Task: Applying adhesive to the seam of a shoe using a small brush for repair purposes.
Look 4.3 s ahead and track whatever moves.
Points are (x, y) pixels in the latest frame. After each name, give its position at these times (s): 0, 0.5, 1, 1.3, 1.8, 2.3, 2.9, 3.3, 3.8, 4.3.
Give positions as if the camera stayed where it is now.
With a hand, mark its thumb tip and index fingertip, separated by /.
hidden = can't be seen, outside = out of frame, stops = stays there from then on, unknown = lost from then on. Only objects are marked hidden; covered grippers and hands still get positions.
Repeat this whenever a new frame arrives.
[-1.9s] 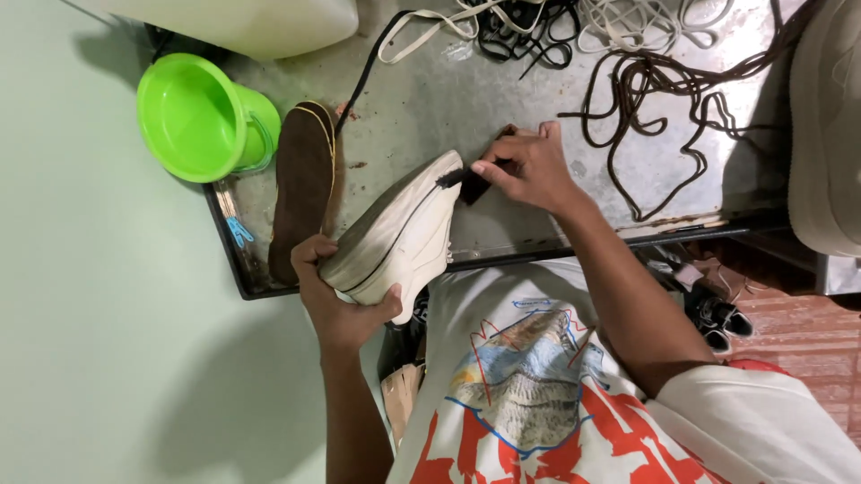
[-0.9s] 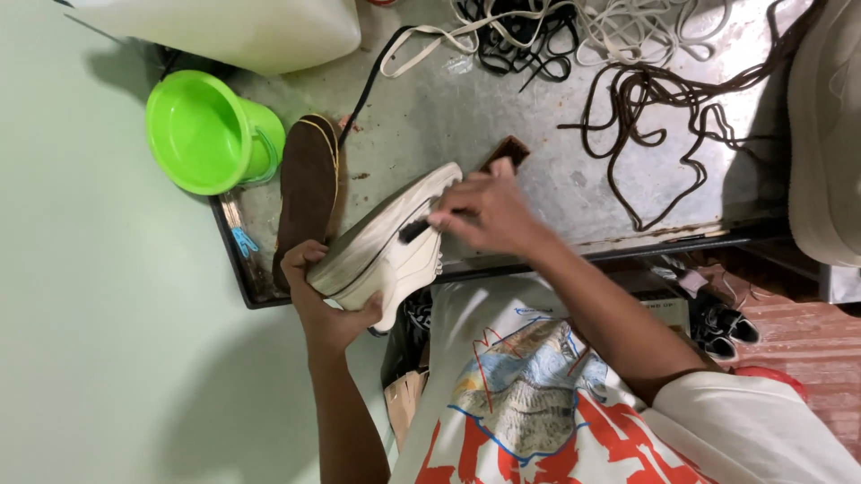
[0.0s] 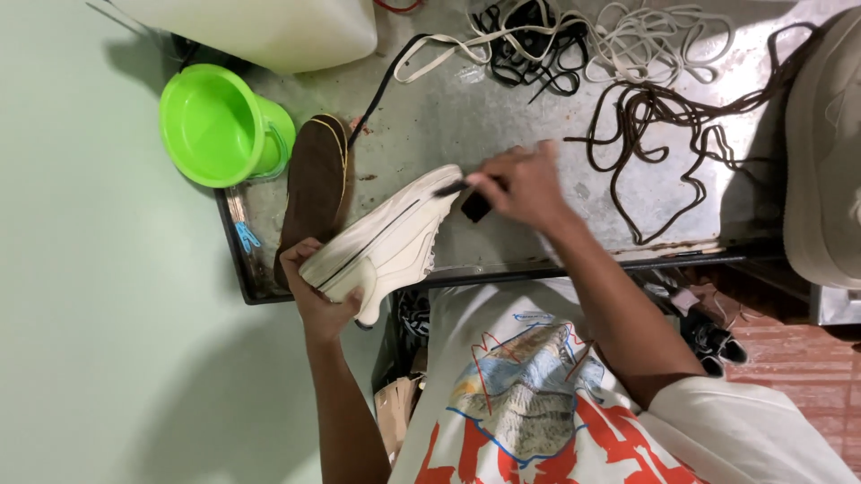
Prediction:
white sneaker with black stripe: (385, 245) (392, 247) (397, 250) (398, 250) (399, 250) (409, 245) stops
small black toothbrush: (480, 180) (495, 175) (451, 201) (474, 179) (463, 187) (489, 167) (450, 210) (452, 211) (473, 187) (442, 219)
left hand: (366, 287)/(306, 253) (382, 296)/(318, 264) (397, 300)/(329, 265) (397, 299)/(329, 270) (399, 300)/(334, 268) (413, 307)/(347, 266) (411, 303)/(344, 261) (428, 306)/(367, 264) (417, 297)/(354, 259) (413, 297)/(348, 254)
right hand: (468, 177)/(481, 184) (485, 168)/(497, 178) (433, 196)/(450, 204) (458, 183)/(469, 190) (441, 183)/(459, 195) (476, 170)/(480, 178) (437, 204)/(447, 213) (431, 210)/(445, 221) (461, 182)/(475, 197) (415, 214)/(439, 230)

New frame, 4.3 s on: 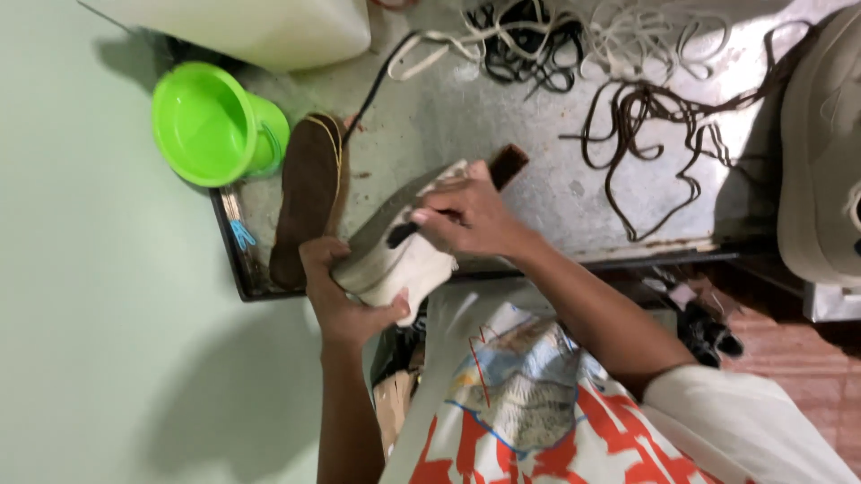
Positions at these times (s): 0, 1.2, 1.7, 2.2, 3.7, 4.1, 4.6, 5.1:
white sneaker with black stripe: (402, 250) (406, 241) (414, 246) (422, 243) stops
small black toothbrush: (436, 219) (487, 177) (448, 209) (497, 179) (493, 186) (463, 205) (495, 189) (471, 203)
left hand: (407, 297)/(342, 255) (415, 289)/(346, 251) (424, 292)/(359, 260) (431, 285)/(370, 259) (432, 287)/(365, 261) (432, 289)/(364, 261) (432, 294)/(367, 269) (432, 294)/(372, 266)
right hand: (409, 214)/(433, 230) (463, 175)/(473, 191) (425, 209)/(435, 230) (476, 173)/(488, 198) (471, 188)/(468, 204) (443, 214)/(432, 223) (480, 196)/(480, 209) (443, 208)/(442, 223)

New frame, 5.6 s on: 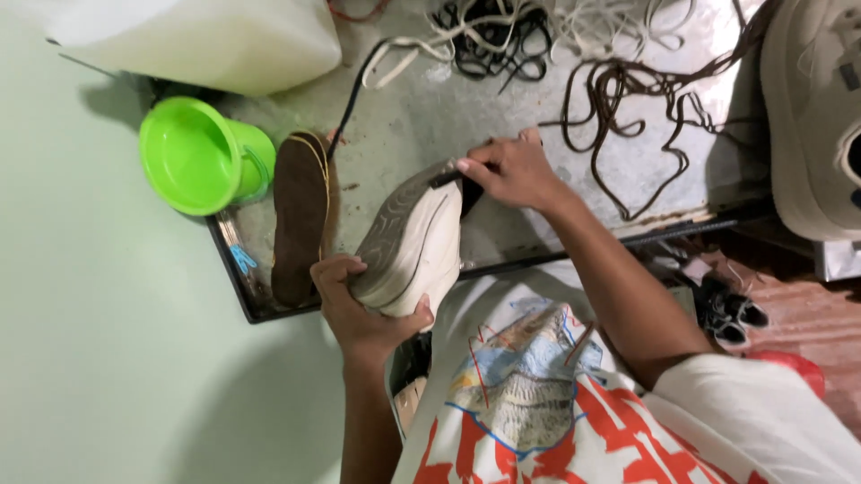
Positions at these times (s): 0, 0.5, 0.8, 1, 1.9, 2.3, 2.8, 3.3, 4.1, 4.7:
white sneaker with black stripe: (410, 247) (404, 245) (402, 243) (399, 241) (412, 211) (414, 214) (415, 203) (419, 197) (410, 190) (409, 201)
small black toothbrush: (478, 168) (450, 203) (449, 204) (512, 155) (607, 177) (589, 181) (582, 179) (594, 196) (594, 196) (570, 187)
beige laced sneaker with navy heel: (819, 110) (819, 110) (819, 110) (819, 110) (819, 110) (819, 110) (819, 110) (838, 91) (850, 93) (850, 93)
left hand: (422, 292)/(357, 271) (417, 290)/(350, 271) (415, 288)/(346, 266) (408, 285)/(338, 259) (416, 239)/(349, 202) (416, 245)/(348, 208) (422, 233)/(353, 195) (421, 225)/(357, 183) (412, 220)/(348, 171) (408, 233)/(343, 192)
right hand: (462, 164)/(483, 181) (433, 208)/(440, 222) (427, 215)/(425, 228) (481, 153)/(491, 163) (587, 181)/(595, 173) (593, 199)/(582, 172) (600, 197)/(579, 175) (815, 207)/(856, 204) (749, 208)/(740, 202) (592, 205)/(597, 194)

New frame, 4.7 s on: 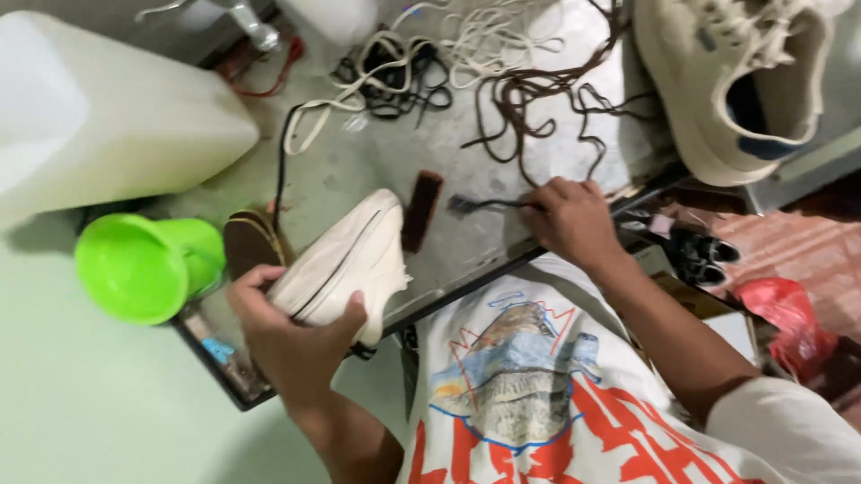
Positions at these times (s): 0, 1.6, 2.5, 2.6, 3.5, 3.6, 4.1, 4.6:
white sneaker with black stripe: (346, 268) (336, 277) (356, 283) (354, 282) (329, 283) (331, 277) (335, 286) (348, 284)
small black toothbrush: (502, 203) hidden (408, 229) (397, 250) (358, 234) (347, 245) (375, 235) (376, 250)
left hand: (353, 297)/(280, 278) (358, 290)/(274, 279) (398, 277)/(307, 270) (392, 272)/(300, 264) (372, 293)/(292, 261) (375, 289)/(297, 261) (373, 300)/(295, 274) (379, 300)/(306, 281)

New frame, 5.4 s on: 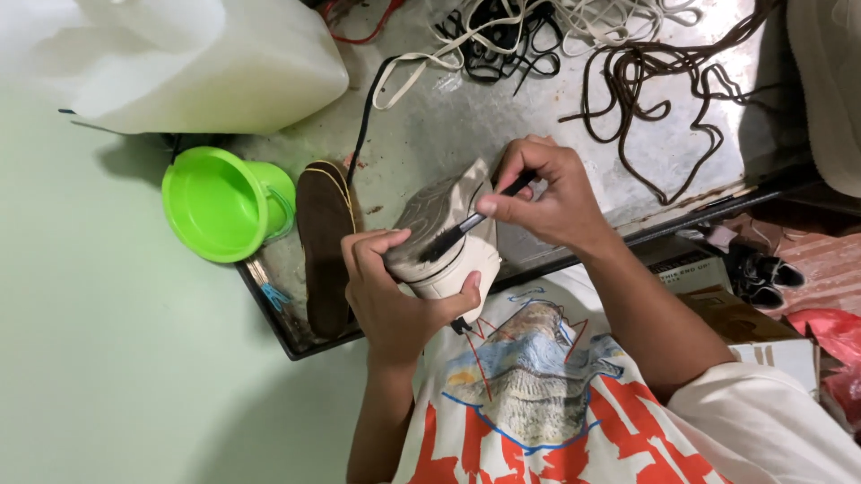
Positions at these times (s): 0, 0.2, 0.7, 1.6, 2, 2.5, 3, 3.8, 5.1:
white sneaker with black stripe: (447, 245) (448, 243) (440, 251) (417, 248) (413, 252) (418, 259) (414, 254) (419, 253) (423, 256)
small black toothbrush: (479, 215) (496, 189) (470, 215) (451, 236) (446, 237) (476, 199) (435, 237) (463, 210) (503, 170)
left hand: (471, 272)/(402, 242) (471, 275)/(400, 248) (463, 282)/(388, 254) (426, 296)/(354, 264) (421, 303)/(347, 271) (426, 306)/(353, 275) (425, 307)/(354, 274) (428, 305)/(359, 271) (433, 301)/(364, 267)
right hand: (475, 203)/(500, 192) (487, 183)/(509, 177) (471, 199)/(490, 195) (448, 231)/(471, 217) (446, 228)/(472, 215) (468, 194)/(491, 188) (440, 229)/(462, 220) (467, 203)/(491, 197) (492, 173)/(515, 168)

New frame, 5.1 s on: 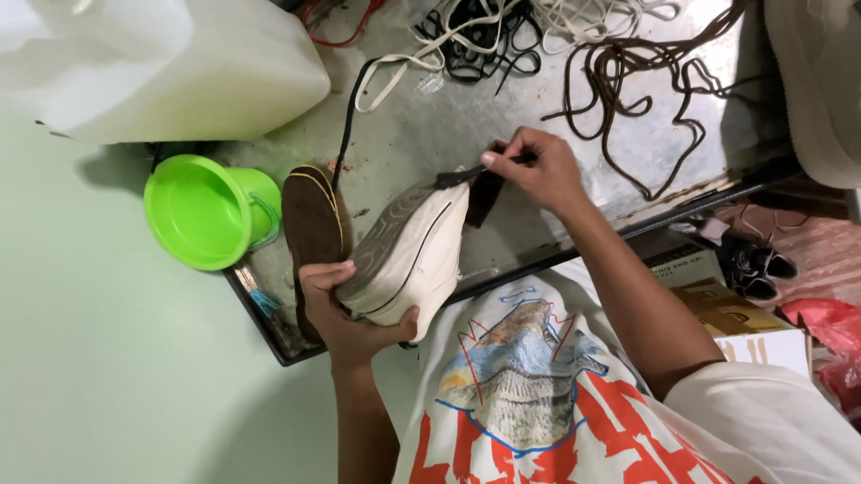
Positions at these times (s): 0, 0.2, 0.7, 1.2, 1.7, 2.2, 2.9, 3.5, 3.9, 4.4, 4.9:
white sneaker with black stripe: (408, 257) (406, 251) (407, 247) (397, 247) (395, 247) (393, 243) (394, 243) (394, 243) (406, 250) (397, 245) (403, 252)
small black toothbrush: (487, 168) (449, 195) (494, 159) (452, 203) (497, 170) (450, 211) (444, 207) (436, 207) (483, 174) (429, 210) (469, 178)
left hand: (419, 303)/(348, 271) (417, 301)/(345, 271) (411, 303)/(337, 270) (399, 301)/(324, 267) (395, 296)/(321, 266) (390, 299)/(318, 263) (395, 294)/(322, 265) (399, 300)/(327, 269) (405, 304)/(332, 267) (407, 303)/(333, 267) (412, 299)/(339, 268)
right hand: (476, 172)/(499, 166) (452, 190)/(477, 181) (487, 163)/(511, 163) (460, 196)/(486, 189) (491, 172)/(517, 164) (455, 203)/(484, 187) (449, 196)/(475, 188) (445, 198)/(473, 190) (470, 176)/(492, 172) (436, 200)/(462, 196) (466, 176)/(494, 178)

